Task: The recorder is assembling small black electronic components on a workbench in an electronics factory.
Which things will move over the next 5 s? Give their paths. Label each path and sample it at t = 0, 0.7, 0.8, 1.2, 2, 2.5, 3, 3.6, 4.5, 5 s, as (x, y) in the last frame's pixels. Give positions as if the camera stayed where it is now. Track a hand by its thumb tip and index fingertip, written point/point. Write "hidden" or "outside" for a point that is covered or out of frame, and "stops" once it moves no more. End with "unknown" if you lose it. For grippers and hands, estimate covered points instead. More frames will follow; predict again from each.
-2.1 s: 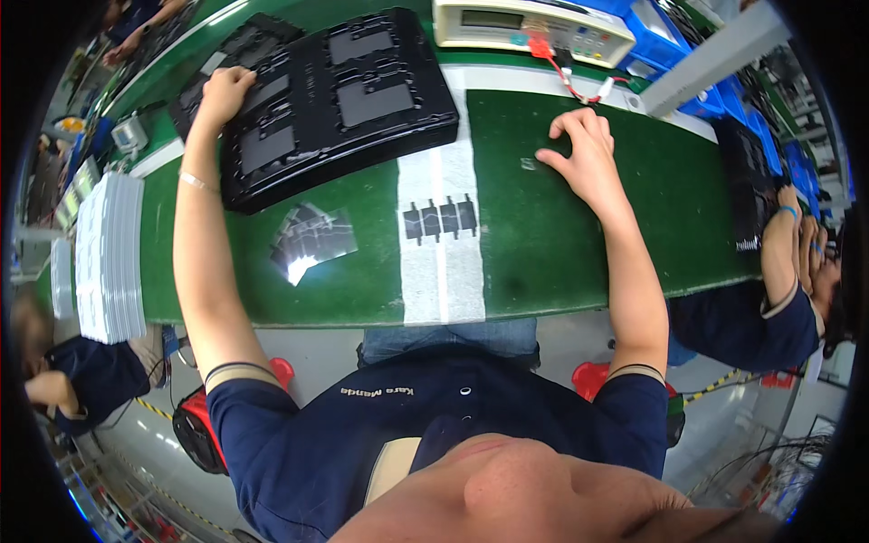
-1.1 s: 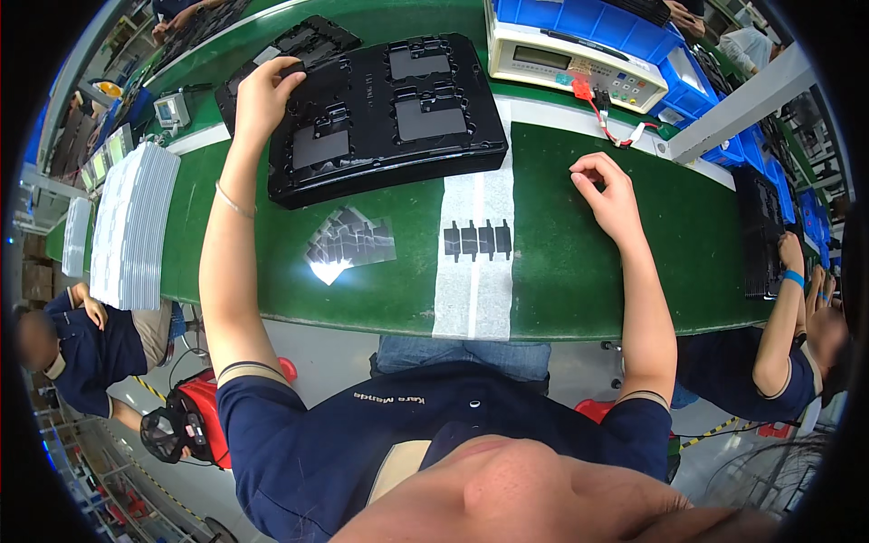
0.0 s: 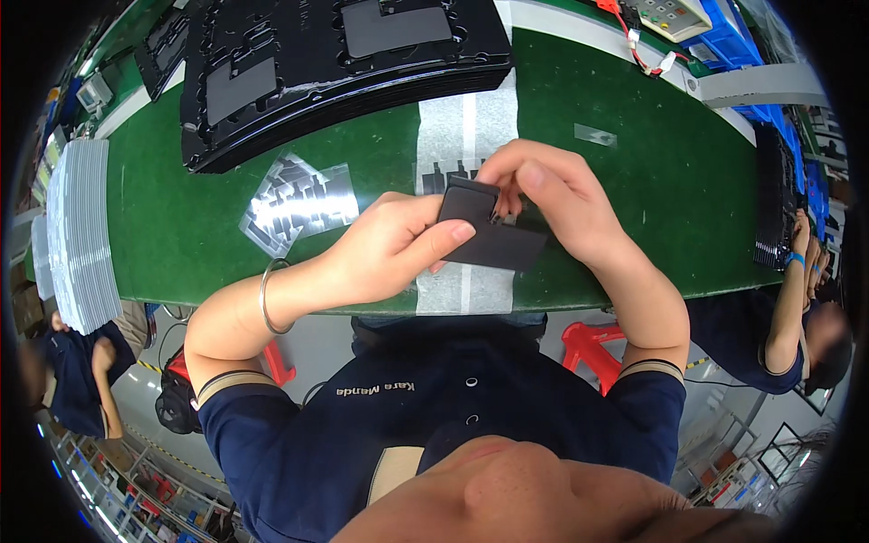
black L-shaped battery: (485, 238) (476, 209) (476, 209) (480, 209) (480, 208) (480, 203) (558, 177) (552, 217) (544, 228) (540, 234)
left hand: (466, 228)/(468, 236) (462, 211)/(462, 229) (460, 210)/(460, 228) (456, 212)/(466, 221) (457, 208)/(466, 220) (456, 214)/(463, 216) (443, 280)/(467, 216) (447, 273)/(459, 224) stops
right hand: (504, 177)/(482, 189) (495, 213)/(474, 148) (492, 200)/(475, 140) (495, 203)/(480, 153) (494, 209)/(483, 139) (500, 208)/(488, 152) (571, 208)/(568, 189) (555, 268)/(536, 189) unknown

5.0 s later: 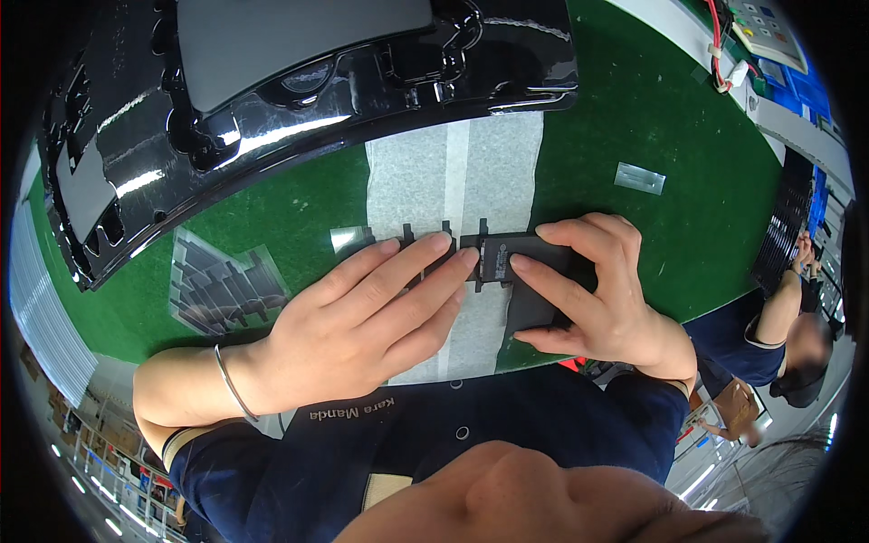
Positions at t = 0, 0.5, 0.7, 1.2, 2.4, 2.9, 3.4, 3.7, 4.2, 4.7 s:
black L-shaped battery: (536, 276) (537, 276) (536, 275) (539, 272) (437, 402) (374, 375) (379, 424) (376, 437) (422, 439) (427, 404)
clear strip of black stickers: (424, 248) (424, 250) (423, 250) (426, 246) (473, 378) (506, 255) (499, 264) stops
left hand: (422, 344)/(437, 296) (423, 347)/(440, 296) (420, 347)/(439, 297) (422, 344)/(443, 292) (417, 404)/(361, 369) (362, 375)/(323, 361) (358, 429)/(311, 438) (372, 441)/(361, 456) (454, 447)/(415, 468) (420, 412)/(355, 342)
right hand: (539, 333)/(522, 266) (540, 335)/(521, 267) (538, 335)/(520, 267) (541, 336)/(524, 263) (457, 393)/(489, 368) (520, 280)/(543, 288) (415, 400)/(423, 398) (398, 423)/(410, 429) (421, 413)/(448, 462) (460, 408)/(489, 392)

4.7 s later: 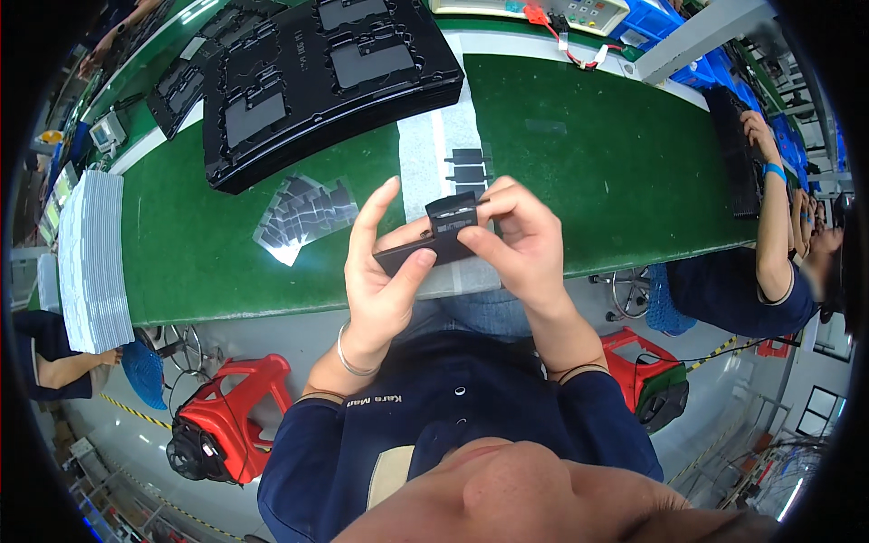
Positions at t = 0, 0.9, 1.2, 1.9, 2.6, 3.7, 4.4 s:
left hand: (431, 255)/(390, 184) (436, 274)/(389, 211) (429, 265)/(396, 186) (422, 250)/(441, 236) (408, 247)/(436, 235) (411, 247)/(428, 223) (409, 247)/(422, 227)
right hand: (458, 238)/(475, 223) (436, 258)/(452, 202) (474, 214)/(475, 197) (472, 235)/(472, 203) (475, 263)/(472, 206) (492, 169)/(461, 204) (446, 205)/(445, 207)

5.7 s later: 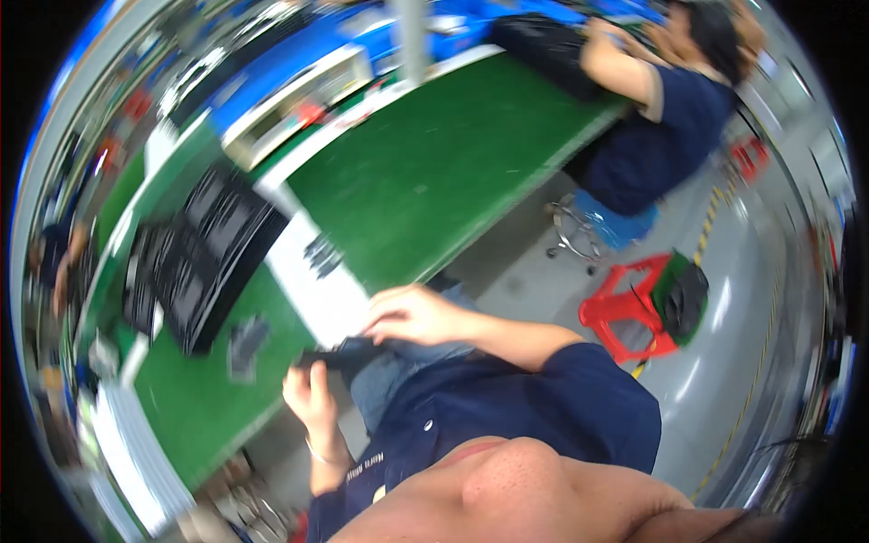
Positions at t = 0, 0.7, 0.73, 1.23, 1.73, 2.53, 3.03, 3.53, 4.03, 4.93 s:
black L-shaped battery: (339, 357) (174, 266) (174, 264) (171, 266) (171, 266) (171, 266) hidden hidden hidden hidden
clear strip of black stickers: (323, 255) (323, 255) (323, 255) (323, 255) (323, 255) (323, 255) (323, 255) (324, 279) (334, 326) (314, 302)
black plastic battery tray: hidden (221, 59) (221, 59) (221, 59) (227, 48) (114, 162) (194, 256) (209, 252) stops
left hand: (317, 365)/(317, 362) (171, 279)/(168, 270) (173, 280)/(170, 271) (157, 123)/(155, 136) (165, 101)/(159, 118) (75, 274)/(77, 262) (156, 336)/(147, 322) (173, 321)/(165, 313) (171, 326)/(148, 317) (315, 304)/(316, 295)
right hand: (374, 333)/(362, 332) (400, 349)/(388, 350) (396, 345)/(385, 346) (387, 358)/(382, 355) (381, 350)/(373, 350) (383, 347)/(375, 348) (377, 343)/(369, 343) (387, 331)/(341, 295) (374, 322)/(366, 322) (339, 296)/(331, 299)

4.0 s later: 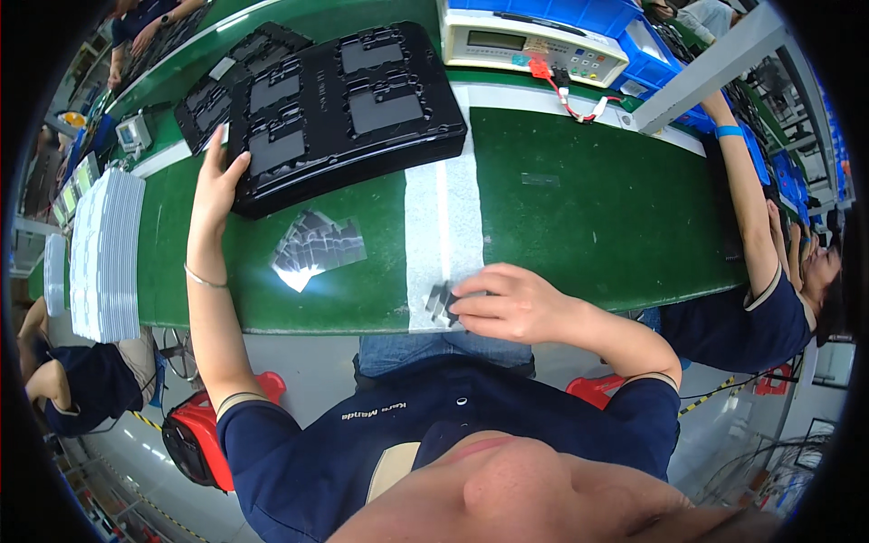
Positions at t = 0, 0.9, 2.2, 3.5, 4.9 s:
clear strip of black stickers: (444, 303) (443, 267) (435, 238) stops
black L-shaped battery: (383, 110) (383, 110) (380, 114) (444, 215) (469, 247)
left hand: (237, 155)/(216, 129) (428, 255)/(435, 247) (347, 95)/(344, 91) (434, 214)/(427, 170) (452, 233)/(438, 267)
right hand: (477, 321)/(472, 317) (468, 275)/(458, 272) (524, 171)/(529, 152) (464, 207)/(474, 192) (470, 201)/(460, 204)

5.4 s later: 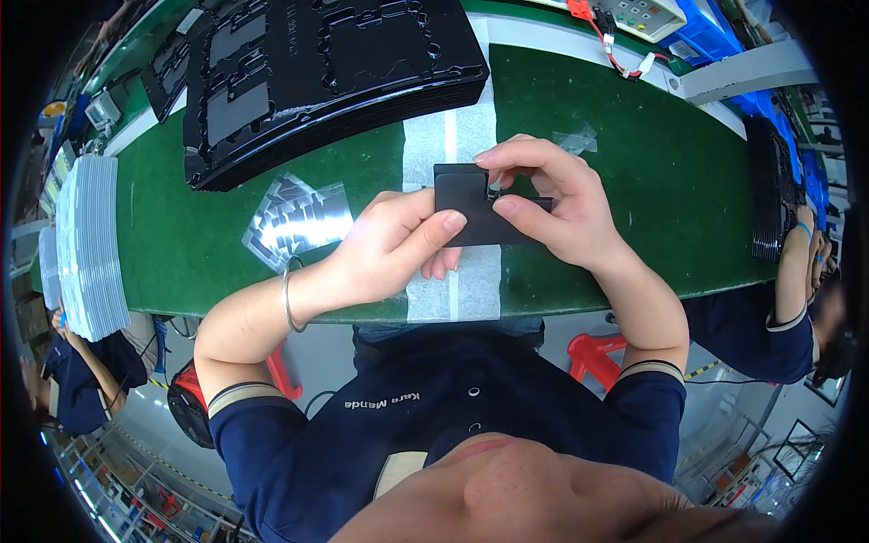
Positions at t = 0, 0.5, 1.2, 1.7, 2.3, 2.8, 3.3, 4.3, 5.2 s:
clear strip of black stickers: hidden hidden (447, 216) (433, 217) (437, 223) (436, 225) (437, 224) (438, 220) (437, 240)
black L-shaped battery: (479, 217) (477, 215) (537, 162) (523, 236) (519, 241) hidden hidden (512, 239) (455, 289)
left hand: (455, 213)/(460, 239) (454, 210)/(455, 241) (442, 245)/(447, 216) (415, 295)/(441, 241) (412, 297)/(440, 245) (412, 294)/(440, 248) (413, 293)/(440, 248) (417, 295)/(443, 244) (433, 293)/(380, 238)
right hand: (497, 206)/(479, 162) (490, 200)/(474, 166) (543, 182)/(547, 161) (534, 297)/(512, 231) (530, 290)/(503, 225) unknown

